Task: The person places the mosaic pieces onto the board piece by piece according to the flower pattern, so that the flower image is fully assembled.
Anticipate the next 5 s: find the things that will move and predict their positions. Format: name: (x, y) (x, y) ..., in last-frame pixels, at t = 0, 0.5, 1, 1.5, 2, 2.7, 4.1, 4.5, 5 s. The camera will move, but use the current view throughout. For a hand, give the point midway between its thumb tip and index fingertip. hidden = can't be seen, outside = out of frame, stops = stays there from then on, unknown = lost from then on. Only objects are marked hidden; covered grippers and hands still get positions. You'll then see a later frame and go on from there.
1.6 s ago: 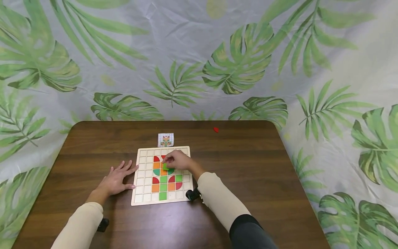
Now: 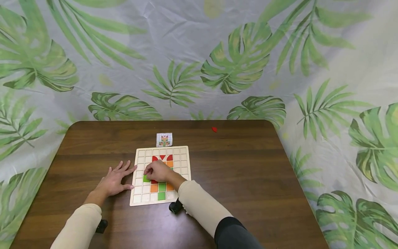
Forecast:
red quarter-circle mosaic tile: (215, 129) (215, 129) (215, 129) (215, 129) (215, 129) (215, 129) (212, 137) (206, 142) (193, 149)
right hand: (150, 176) (150, 178) (150, 178) (171, 159) (202, 137) (216, 129) (214, 137) (208, 142) (196, 149)

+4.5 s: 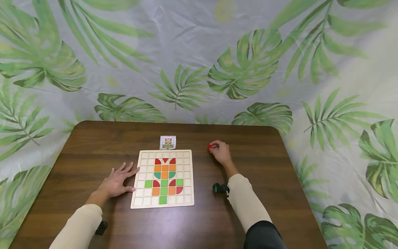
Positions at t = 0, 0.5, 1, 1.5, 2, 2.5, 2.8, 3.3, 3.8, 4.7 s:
red quarter-circle mosaic tile: (210, 147) (197, 153) (178, 165) (160, 174) (151, 185) (148, 190) (146, 192) (146, 192) (147, 192) hidden
right hand: (212, 147) (200, 153) (181, 164) (164, 174) (156, 185) (153, 188) (152, 190) stops

